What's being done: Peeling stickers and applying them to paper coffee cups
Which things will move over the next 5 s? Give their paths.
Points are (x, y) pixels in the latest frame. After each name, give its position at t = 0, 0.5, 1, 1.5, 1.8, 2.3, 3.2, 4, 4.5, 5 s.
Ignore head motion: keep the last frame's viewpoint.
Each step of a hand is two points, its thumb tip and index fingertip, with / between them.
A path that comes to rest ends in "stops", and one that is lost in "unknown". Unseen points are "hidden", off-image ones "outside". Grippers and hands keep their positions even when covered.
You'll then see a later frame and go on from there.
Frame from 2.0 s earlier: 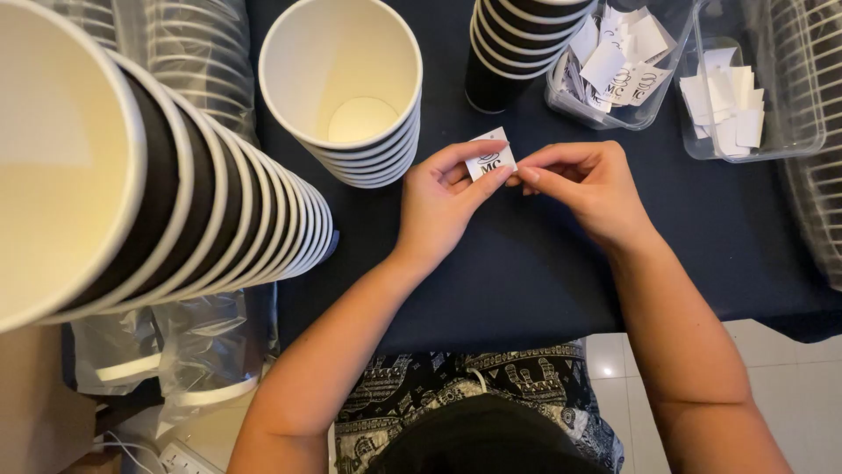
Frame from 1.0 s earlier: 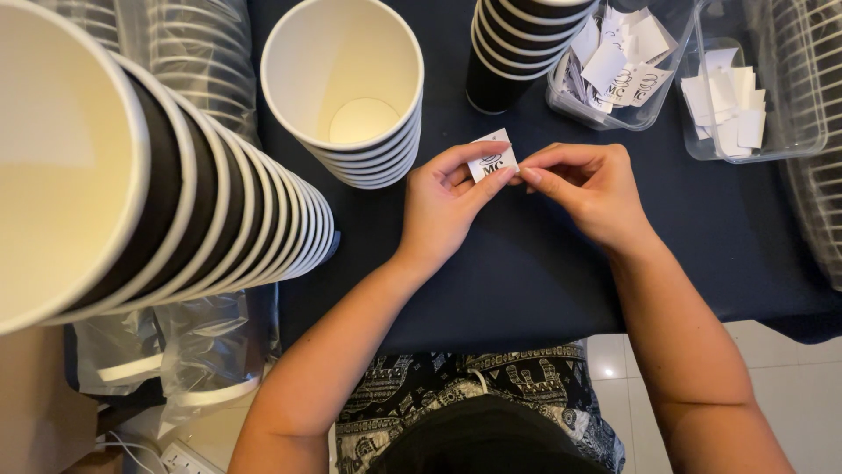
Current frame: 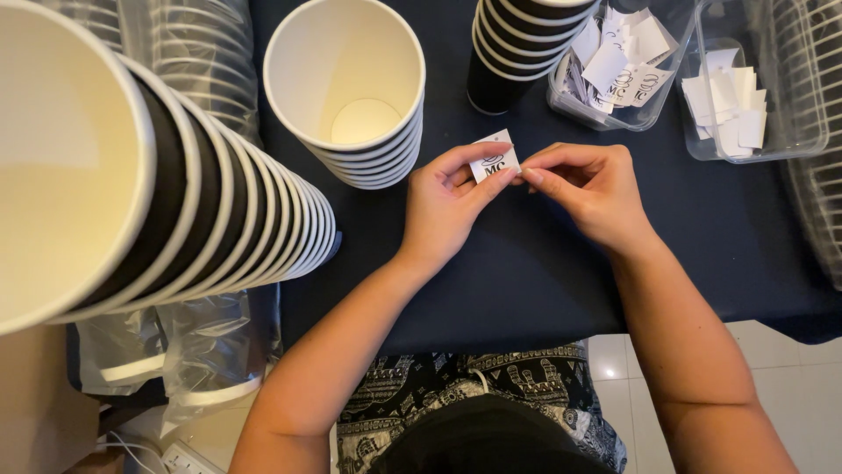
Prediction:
white MC logo sticker: (495, 157) (495, 157) (495, 158) (518, 162) (517, 156) (532, 147) hidden hidden hidden hidden
white sticker backing paper: hidden hidden hidden hidden (591, 128) (745, 85) hidden hidden hidden hidden
left hand: (515, 173)/(505, 140) (515, 172)/(504, 140) (514, 173)/(503, 141) (516, 175)/(517, 165) (486, 156)/(493, 153) (515, 182)/(511, 162) (491, 176)/(484, 131) (484, 178)/(488, 139) (487, 181)/(496, 147) (484, 181)/(495, 148)
right hand: (525, 176)/(521, 170) (525, 175)/(521, 169) (525, 176)/(523, 172) (521, 181)/(521, 177) (652, 110)/(647, 119) (693, 109)/(660, 120) (537, 10)/(591, 4) (533, 16)/outside unknown

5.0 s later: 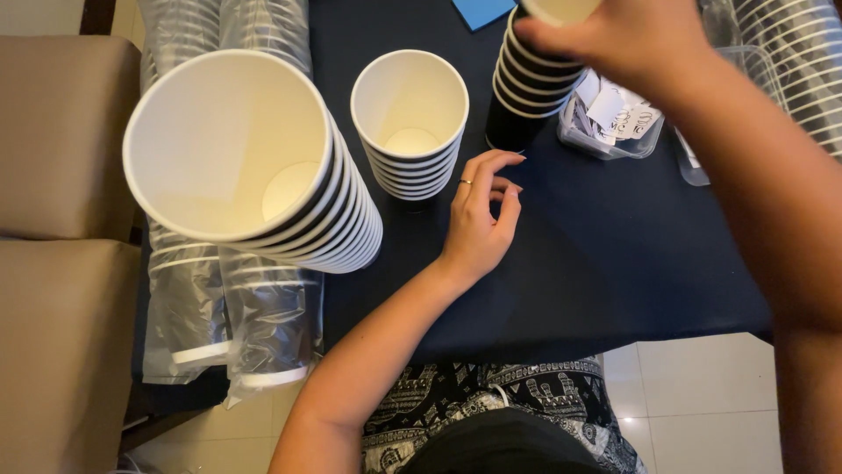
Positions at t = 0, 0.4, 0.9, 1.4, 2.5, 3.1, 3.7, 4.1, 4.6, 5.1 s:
white MC logo sticker: hidden hidden (576, 79) (581, 201) (552, 210) (541, 215) stops
black paper coffee cup: (559, 13) (617, 153) (557, 191) (542, 198) (545, 204) (540, 205) (540, 207) (542, 206) (532, 195) (535, 199)
left hand: (510, 189)/(519, 162) (510, 185)/(546, 176) (563, 245)/(540, 169) (542, 204)/(532, 169) (548, 213)/(530, 173) (532, 197)/(524, 173) (514, 190)/(525, 178) (505, 192)/(515, 170) (505, 195)/(493, 162) (504, 191)/(502, 162)
right hand: (522, 27)/outside (677, 171)/(666, 140) (535, 217)/(607, 102) (607, 195)/(611, 194) (567, 201)/(588, 199) (547, 200)/(580, 196) (540, 223)/(581, 208) (549, 212)/(581, 207) (540, 204)/(570, 208) (560, 188)/(567, 203)

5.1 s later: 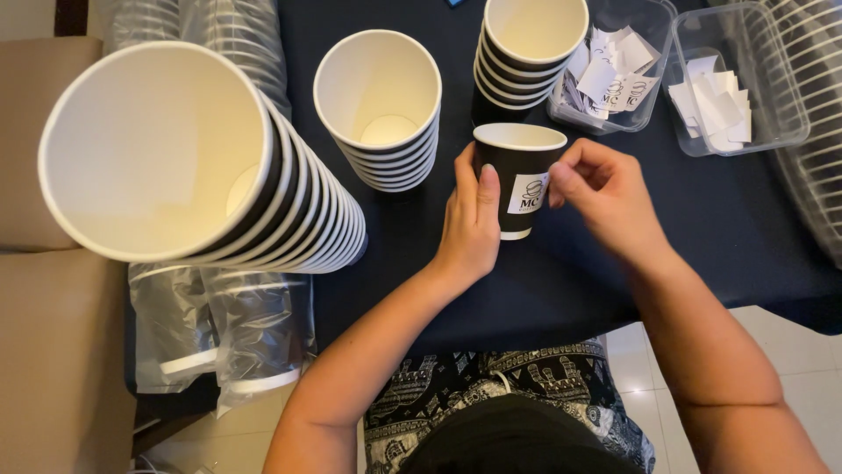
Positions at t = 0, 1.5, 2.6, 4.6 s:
black paper coffee cup: (517, 178) (514, 172) (519, 182) (399, 35)
left hand: (485, 171)/(483, 141) (494, 176)/(473, 140) (486, 169)/(491, 146) (517, 185)/(513, 191)
right hand: (546, 165)/(554, 180) (540, 166)/(548, 179) (565, 160)/(549, 189) (357, 113)/outside

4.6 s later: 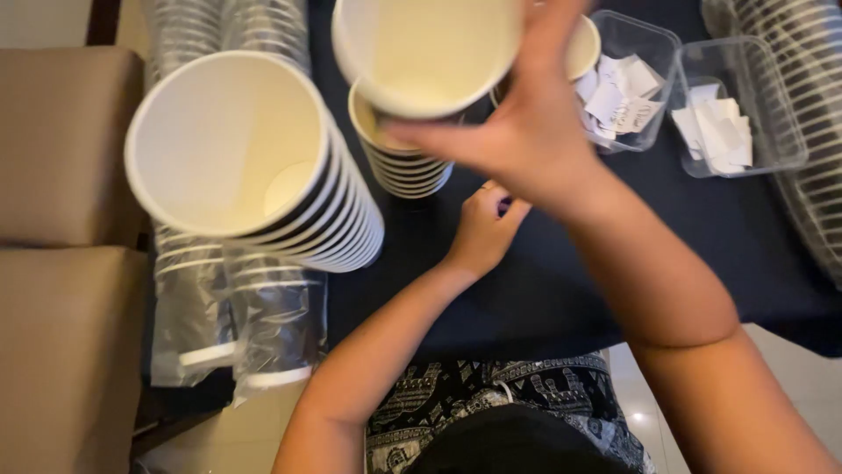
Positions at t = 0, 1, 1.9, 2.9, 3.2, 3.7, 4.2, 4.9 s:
black paper coffee cup: (426, 55) (402, 89) stops
white MC logo sticker: hidden (589, 124) (513, 170) (513, 171) (513, 170) (513, 171) (531, 181) (563, 174)
left hand: (527, 197)/(523, 204) (534, 183)/(525, 167) (531, 182)/(518, 150) (535, 186)/(518, 155) (535, 186)/(518, 155) (534, 186)/(519, 155) (551, 195)/(535, 173) (533, 187)/(535, 181)
right hand: (388, 123)/outside (597, 155)/(610, 96) (544, 186)/(541, 179) (544, 186)/(540, 182) (543, 184)/(539, 181) (542, 185)/(539, 183) (541, 188)/(539, 185) (732, 130)/(747, 132)

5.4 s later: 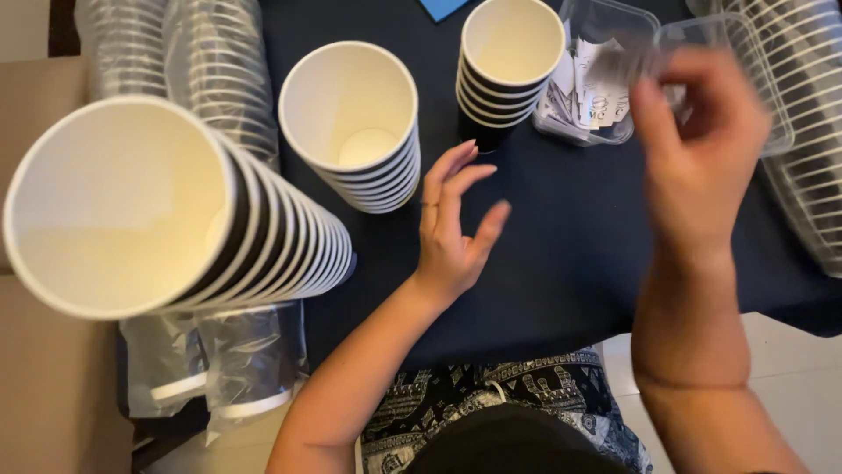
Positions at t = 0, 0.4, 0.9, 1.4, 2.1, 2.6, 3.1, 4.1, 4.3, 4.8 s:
short stack of black paper cups: (501, 84) (493, 85) (492, 54) (504, 58) stops
white MC logo sticker: (613, 68) hidden hidden hidden (656, 45) (587, 161) (587, 201) (532, 211) stops
black paper coffee cup: (513, 43) (501, 37) (523, 12) (583, 13) (518, 184) (506, 189) (514, 197) (519, 205) (521, 206) (528, 210)
left hand: (502, 205)/(490, 171) (490, 194)/(487, 161) (485, 195)/(486, 163) (493, 189)/(487, 158) (521, 215)/(510, 161) (496, 195)/(503, 165) (522, 223)/(512, 169) (519, 215)/(508, 175) (520, 213)/(513, 179) (507, 207)/(518, 189)
right hand: (618, 84)/(641, 86) (474, 88)/(539, 12) (496, 39)/outside (622, 10)/outside (617, 115)/(677, 71) (610, 182)/(608, 160) (605, 191)/(594, 194) (538, 206)/(553, 204) (543, 204)/(558, 201) (516, 191)/(597, 195)

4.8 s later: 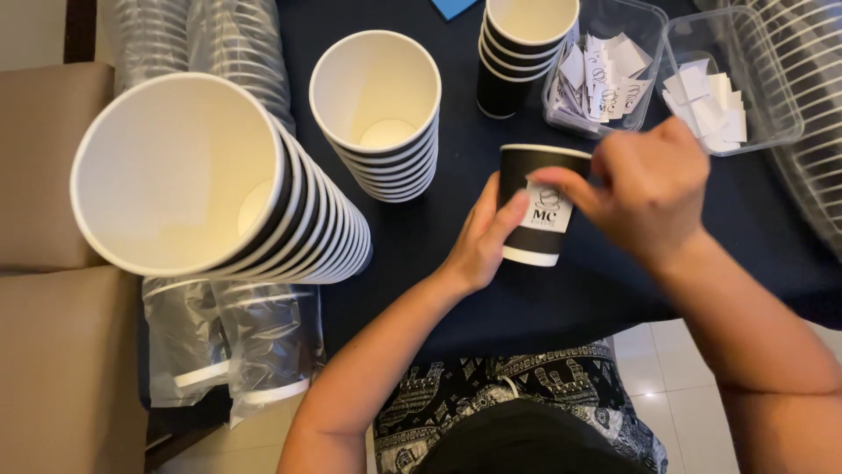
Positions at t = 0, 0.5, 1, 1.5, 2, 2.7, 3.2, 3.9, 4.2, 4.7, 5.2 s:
white MC logo sticker: (546, 207) (545, 197) (530, 201) (493, 175) (463, 155) (463, 155) (463, 155) hidden hidden hidden hidden
black paper coffee cup: (541, 203) (542, 199) (519, 172) (456, 98) (464, 113) stops
white MC logo sticker: hidden hidden hidden hidden hidden hidden (556, 164) (507, 163) (501, 165) stops
left hand: (521, 198)/(530, 182) (502, 187)/(531, 171) (493, 181)/(482, 136) (525, 218)/(543, 227) (530, 220)/(546, 210) (526, 216)/(544, 207) (531, 190)/(525, 144) (514, 178)/(503, 150) (519, 181)/(498, 151) (519, 180)/(492, 149) (519, 180)/(491, 148)
right hand: (530, 182)/(610, 185) (552, 200)/(609, 211) (508, 182)/(573, 104) (435, 145)/(475, 66) (614, 89)/(624, 69) (598, 127)/(617, 100) (558, 155)/(533, 147) (533, 188)/(529, 177) stops

